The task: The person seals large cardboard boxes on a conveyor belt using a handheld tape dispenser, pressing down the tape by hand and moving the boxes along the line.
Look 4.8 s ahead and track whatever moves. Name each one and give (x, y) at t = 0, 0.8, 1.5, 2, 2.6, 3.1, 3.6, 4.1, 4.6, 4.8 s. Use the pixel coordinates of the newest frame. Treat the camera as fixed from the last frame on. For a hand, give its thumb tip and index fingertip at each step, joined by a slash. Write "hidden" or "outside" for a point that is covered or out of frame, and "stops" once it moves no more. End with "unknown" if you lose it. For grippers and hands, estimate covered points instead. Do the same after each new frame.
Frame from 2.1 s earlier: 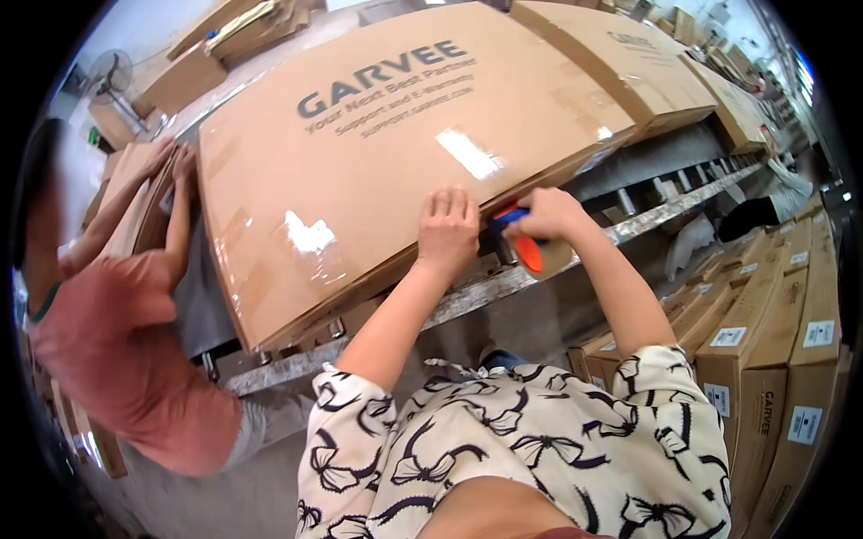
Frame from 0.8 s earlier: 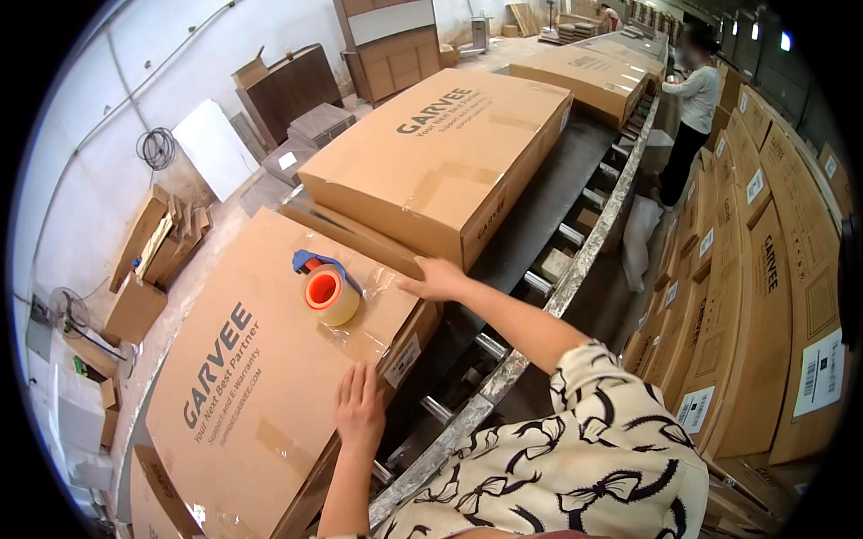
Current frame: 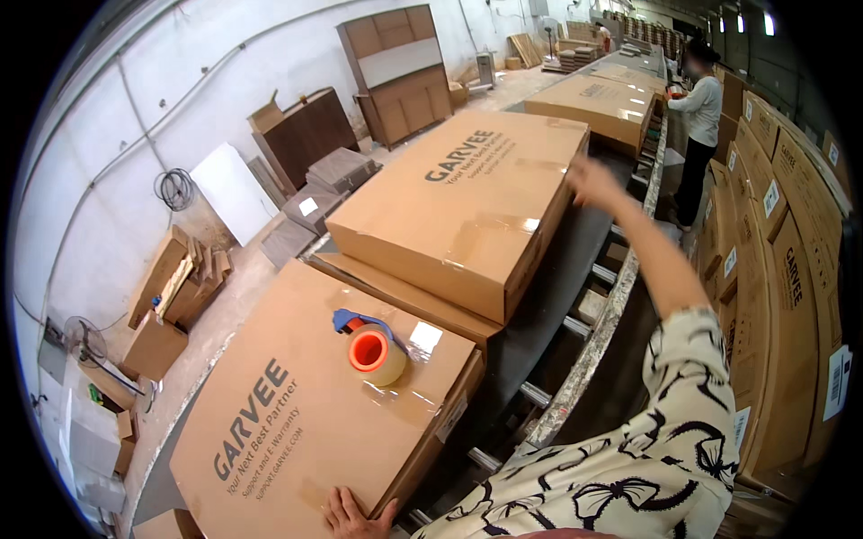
left hand: (396, 501)/(347, 489) (391, 504)/(339, 489) (390, 505)/(338, 491) (383, 501)/(334, 494) (376, 505)/(326, 500) (387, 506)/(333, 501) stops
right hand: (569, 180)/(573, 174) (616, 168)/(613, 143) (499, 242)/(506, 223) (499, 239)/(504, 222) (489, 244)/(490, 229) (576, 98)/(567, 69) (565, 119)/(556, 96) (587, 136)/(585, 118) (638, 98)/(649, 112) (626, 109)/(639, 115)

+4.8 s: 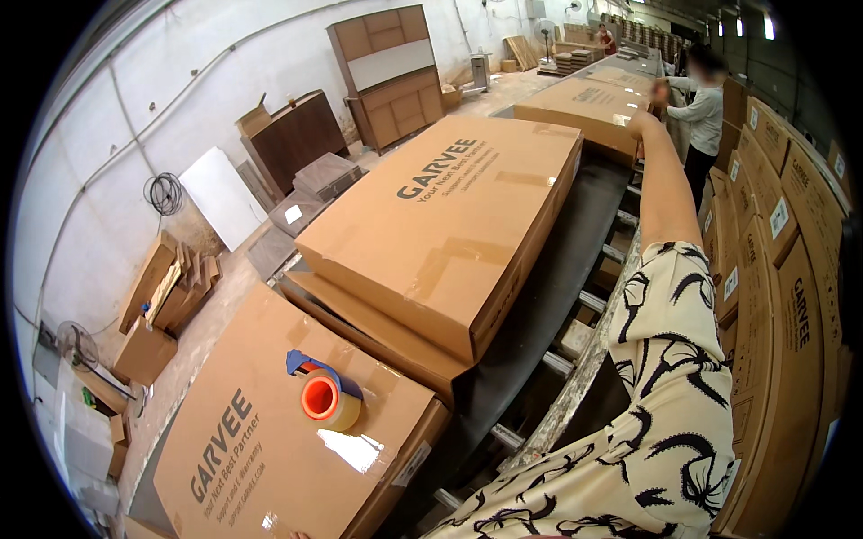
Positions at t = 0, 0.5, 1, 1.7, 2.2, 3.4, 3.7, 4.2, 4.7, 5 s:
blue and orange tape dispenser: (326, 393) (326, 393) (326, 393) (326, 393) (326, 393) outside (369, 532) (430, 511) outside outside
left hand: outside/(297, 533) outside/(299, 536) outside/(302, 534) (357, 537)/(306, 534) (356, 531)/(308, 529) (379, 497)/(349, 486) (379, 500)/(352, 492) (390, 484)/(364, 465) (403, 490)/(355, 468) outside
right hand: (623, 116)/(638, 123) (567, 122)/(567, 104) (540, 152)/(528, 118) (494, 262)/(484, 258) (344, 361)/(373, 346) (359, 523)/(363, 480) (364, 513)/(365, 473) (417, 498)/(425, 474) outside/(446, 533) outside

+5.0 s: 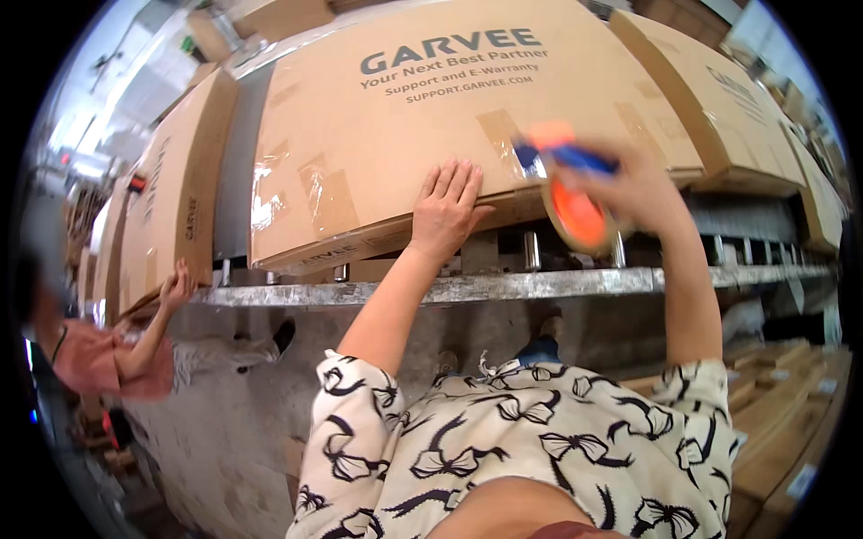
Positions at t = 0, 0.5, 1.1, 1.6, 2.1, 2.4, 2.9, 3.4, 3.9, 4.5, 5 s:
blue and orange tape dispenser: (573, 191) (546, 272) (542, 306) (276, 189) (366, 287) (386, 324) (594, 359) (644, 372) (590, 424) (560, 460) (580, 466)
large flat GARVEE cardboard box: (458, 121) (458, 121) (458, 121) (458, 121) (458, 121) (458, 121) (458, 121) (482, 97) (484, 114) (474, 134) (463, 123)
left hand: (488, 209)/(480, 169) (510, 207)/(499, 175) (511, 222)/(512, 178) (331, 242)/(316, 212) (352, 244)/(345, 214) (394, 229)/(385, 179) (588, 229)/(592, 171) (689, 190)/(687, 177) (669, 254)/(671, 234) (581, 335)/(590, 323) (573, 370)/(579, 388)
right hand: (566, 183)/(572, 157) (534, 284)/(559, 251) (544, 298)/(545, 270) (288, 185)/(331, 152) (370, 290)/(396, 263) (396, 307)/(413, 291) (612, 370)/(601, 346) (653, 383)/(644, 369) (604, 440)/(601, 416) (579, 477)/(582, 451) (590, 487)/(624, 418)

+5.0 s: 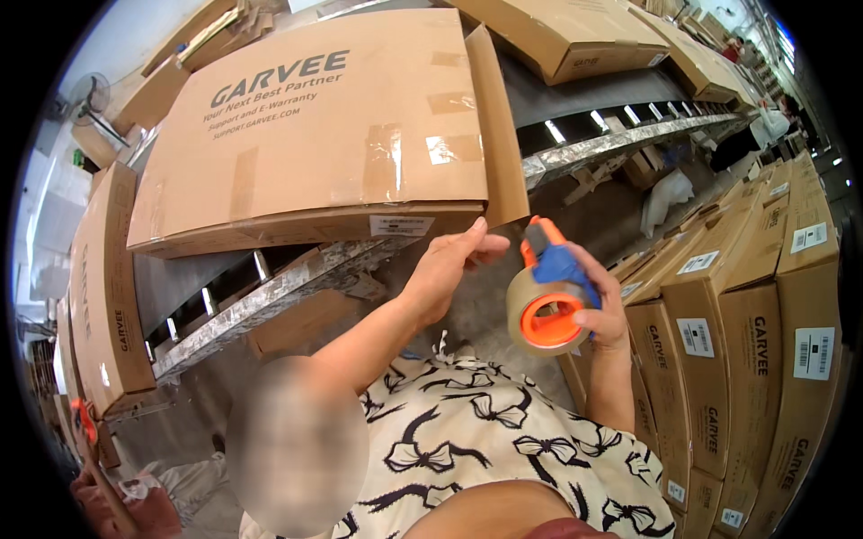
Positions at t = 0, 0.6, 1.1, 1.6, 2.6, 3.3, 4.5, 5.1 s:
blue and orange tape dispenser: (550, 296) (464, 328) (217, 285) (165, 254) (507, 232) (522, 205) (596, 249) (397, 146)
left hand: (482, 223)/(506, 246) (433, 281)/(441, 290) (156, 270)/(159, 273) (139, 244)/(141, 247) (133, 225)/(131, 248) (124, 229)/(123, 243) (487, 213)/(492, 168) (258, 244)/(239, 203)
right hand: (581, 318)/(566, 247) (500, 347)/(466, 310) (276, 286)/(227, 265) (188, 260)/(181, 238) (542, 278)/(498, 243) (568, 255)/(526, 206) (589, 255)/(604, 236) (439, 123)/(436, 121)

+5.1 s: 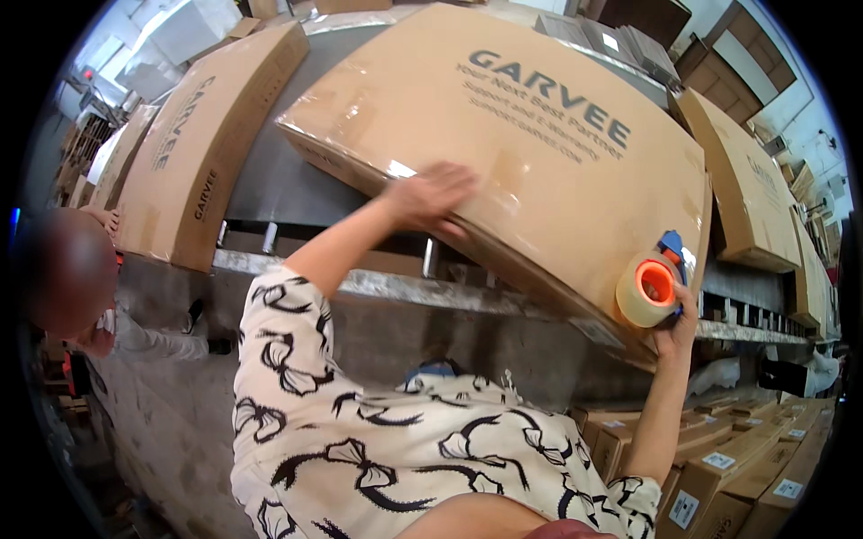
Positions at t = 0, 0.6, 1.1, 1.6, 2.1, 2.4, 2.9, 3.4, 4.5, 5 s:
blue and orange tape dispenser: (654, 283) (604, 185) (604, 185) (604, 185) (604, 185) (604, 185) (604, 185) (604, 185) (706, 305) (664, 366)
large flat GARVEE cardboard box: (519, 155) (541, 169) (588, 172) (596, 175) (540, 139) (523, 140) (513, 183) (531, 212) stops
left hand: (459, 236)/(474, 185) (288, 112)/(287, 109) (491, 158)/(490, 139) (656, 319)/(676, 285) (666, 321)/(674, 291) (656, 317)/(662, 288) (509, 394)/(531, 345) (614, 359)/(623, 330) (634, 331)/(647, 298) (643, 337)/(667, 308)
right hand: (681, 285)/(673, 273) (659, 230)/(662, 232) (688, 303)/(675, 304) (679, 262)/(674, 264) (698, 134)/(690, 131) (694, 138)/(692, 139) (704, 265)/(700, 265) (501, 206)/(518, 238) (711, 305)/(714, 273) (653, 371)/(666, 344)

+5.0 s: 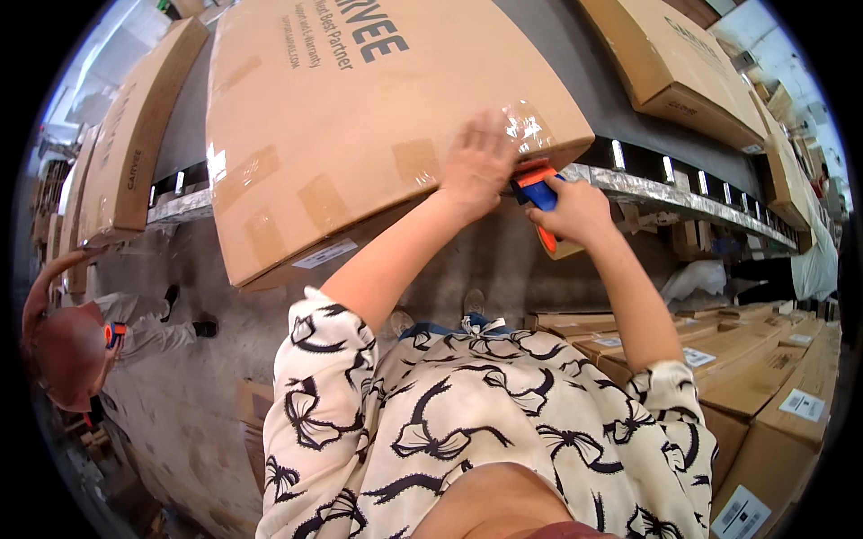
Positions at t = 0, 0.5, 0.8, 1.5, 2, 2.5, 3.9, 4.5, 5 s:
blue and orange tape dispenser: (545, 209) (524, 231) (355, 155) (430, 270) (631, 160) (594, 210) (357, 256) (191, 307) (314, 342)
large flat GARVEE cardboard box: (371, 108) (371, 108) (371, 108) (371, 108) (379, 82) (404, 67) (295, 141) (277, 145) (277, 145)
left hand: (500, 175)/(516, 131) (408, 194)/(399, 145) (367, 223)/(335, 158) (384, 227)/(387, 154) (552, 158)/(563, 126) (581, 145)/(582, 123) (458, 166)/(484, 136) (294, 347)/(321, 293) (261, 255)/(292, 276)
right hand: (533, 218)/(550, 186) (502, 227)/(522, 190) (326, 141)/(374, 113) (416, 265)/(443, 240) (646, 146)/(620, 140) (560, 239)/(545, 217) (385, 252)/(388, 238) (217, 294)/(238, 274) (343, 351)/(342, 332)

